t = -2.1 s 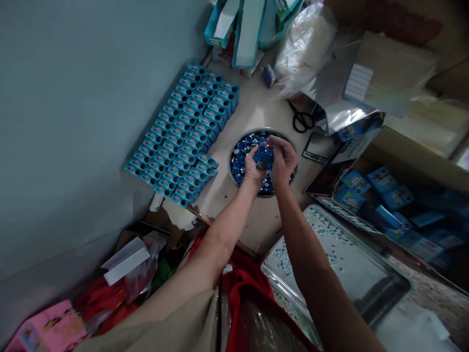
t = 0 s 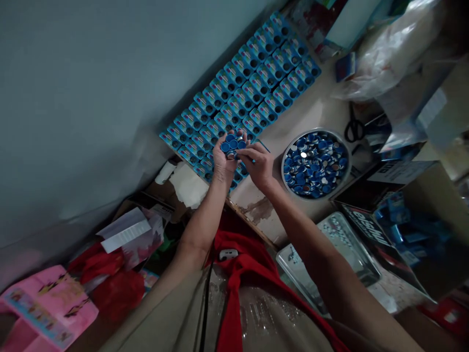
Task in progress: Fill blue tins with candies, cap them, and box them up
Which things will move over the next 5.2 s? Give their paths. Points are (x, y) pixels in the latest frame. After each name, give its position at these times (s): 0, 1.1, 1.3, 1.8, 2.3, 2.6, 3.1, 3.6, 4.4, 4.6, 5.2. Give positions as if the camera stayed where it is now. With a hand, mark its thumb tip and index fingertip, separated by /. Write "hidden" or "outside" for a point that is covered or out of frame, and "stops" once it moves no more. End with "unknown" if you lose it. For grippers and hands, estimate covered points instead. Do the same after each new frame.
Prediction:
handful of blue and silver caps: (233, 144) (234, 143) (235, 144) (228, 143) (232, 153) (227, 150) (222, 156) (225, 154) (212, 158) (215, 166) (209, 163)
left hand: (227, 135)/(231, 132) (227, 133)/(233, 131) (225, 134)/(230, 132) (220, 132)/(225, 132) (226, 141)/(232, 138) (222, 139)/(226, 139) (217, 141)/(222, 141) (219, 143)/(223, 142) (209, 147)/(213, 146) (212, 153)/(215, 153) (207, 150)/(213, 148)
right hand: (238, 152)/(234, 154) (246, 153)/(245, 152) (249, 154)/(248, 158) (256, 164)/(260, 163) (239, 154)/(238, 156) (254, 164)/(251, 165) (249, 166)/(253, 163) unknown

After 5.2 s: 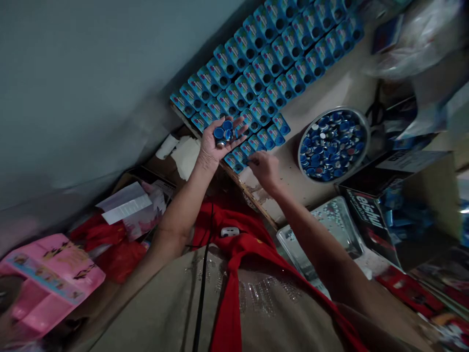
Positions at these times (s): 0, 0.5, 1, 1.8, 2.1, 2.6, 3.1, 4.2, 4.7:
handful of blue and silver caps: (224, 133) (224, 134) (227, 134) (196, 138) (180, 139) (177, 138) (206, 122) (243, 164) (192, 158)
left hand: (224, 117)/(231, 116) (223, 117)/(230, 112) (225, 118)/(234, 113) (195, 124)/(200, 123) (177, 125)/(181, 123) (164, 119)/(174, 123) (196, 104)/(201, 106) (246, 151)/(248, 149) (185, 146)/(190, 142)
right hand: (252, 159)/(249, 158) (248, 156)/(251, 152) (246, 141)/(242, 139) (240, 166)/(244, 163) (265, 151)/(273, 158) (272, 149)/(278, 151) (269, 153)/(279, 140) (250, 151)/(250, 151) (226, 151)/(224, 151)

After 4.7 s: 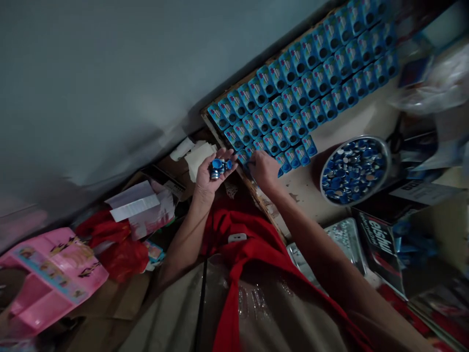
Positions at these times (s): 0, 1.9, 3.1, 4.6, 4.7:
handful of blue and silver caps: (220, 167) (245, 178) (262, 172) (268, 168) (264, 161)
left hand: (214, 155)/(221, 152) (250, 163)/(252, 164) (263, 158)/(270, 154) (277, 149)/(277, 157) (271, 140)/(276, 148)
right hand: (251, 163)/(249, 162) (254, 173)/(252, 176) (278, 158)/(269, 156) (292, 151)/(285, 149) (288, 145)/(285, 144)

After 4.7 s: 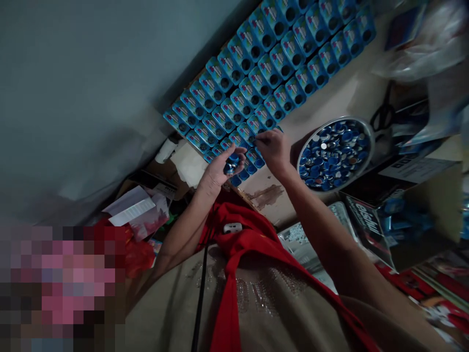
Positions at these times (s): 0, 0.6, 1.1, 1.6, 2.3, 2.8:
handful of blue and silver caps: (232, 163) (231, 163) (253, 149) (229, 144) (216, 169) (220, 164)
small blue and silver cap: hidden hidden (265, 184) (265, 184) (276, 189) (281, 191)
left hand: (237, 141)/(243, 149) (235, 153)/(242, 146) (256, 136)/(259, 134) (230, 133)/(232, 131) (224, 156)/(221, 157) (229, 151)/(224, 151)
right hand: (258, 142)/(256, 141) (247, 140)/(248, 140) (265, 133)/(264, 137) (262, 125)/(265, 126) (259, 187)/(261, 186) (266, 188)/(264, 188)

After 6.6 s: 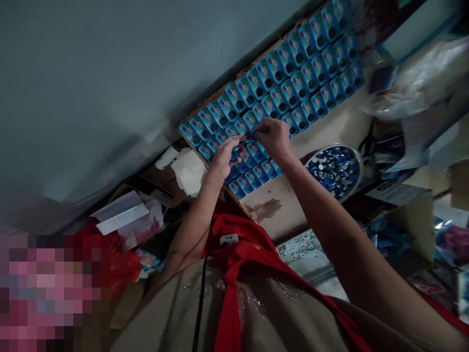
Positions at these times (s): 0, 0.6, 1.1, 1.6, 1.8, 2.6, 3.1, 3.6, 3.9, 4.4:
handful of blue and silver caps: (236, 153) (229, 158) (230, 162) (229, 150) (224, 156) (217, 158) (209, 165) (214, 170) (214, 173) (207, 173)
left hand: (239, 140)/(244, 139) (229, 156)/(235, 144) (233, 156)/(235, 150) (245, 146)/(238, 147) (239, 152)/(228, 154) (227, 148)/(221, 155) (208, 156)/(212, 153) (217, 174)/(221, 158) (215, 173)/(217, 160) (193, 158)/(204, 151)
right hand: (253, 136)/(252, 135) (241, 137)/(240, 133) (236, 152)/(244, 151) (238, 152)/(238, 149) (242, 153)/(238, 147) (230, 152)/(225, 151) (234, 146)/(233, 143) (219, 163)/(217, 163) (229, 157)/(225, 157) (224, 152)/(221, 147)

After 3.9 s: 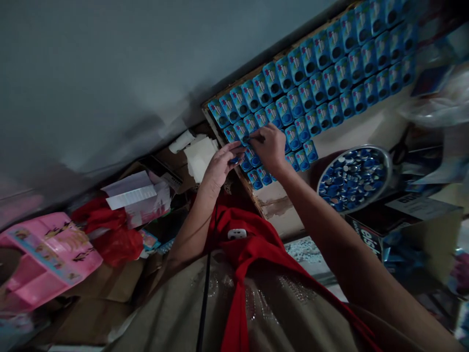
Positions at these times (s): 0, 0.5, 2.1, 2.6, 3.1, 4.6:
handful of blue and silver caps: (235, 156) (227, 156) (220, 149) hidden hidden hidden
left hand: (236, 156)/(240, 144) (216, 138)/(227, 133) (208, 123)/(223, 133) (259, 99)/(259, 104) (259, 118)/(256, 117) (373, 153)/(383, 157)
right hand: (252, 143)/(247, 142) (246, 137)/(244, 132) (229, 144)/(224, 143) (287, 98)/(277, 97) (288, 61)/(286, 63) (445, 169)/(413, 169)

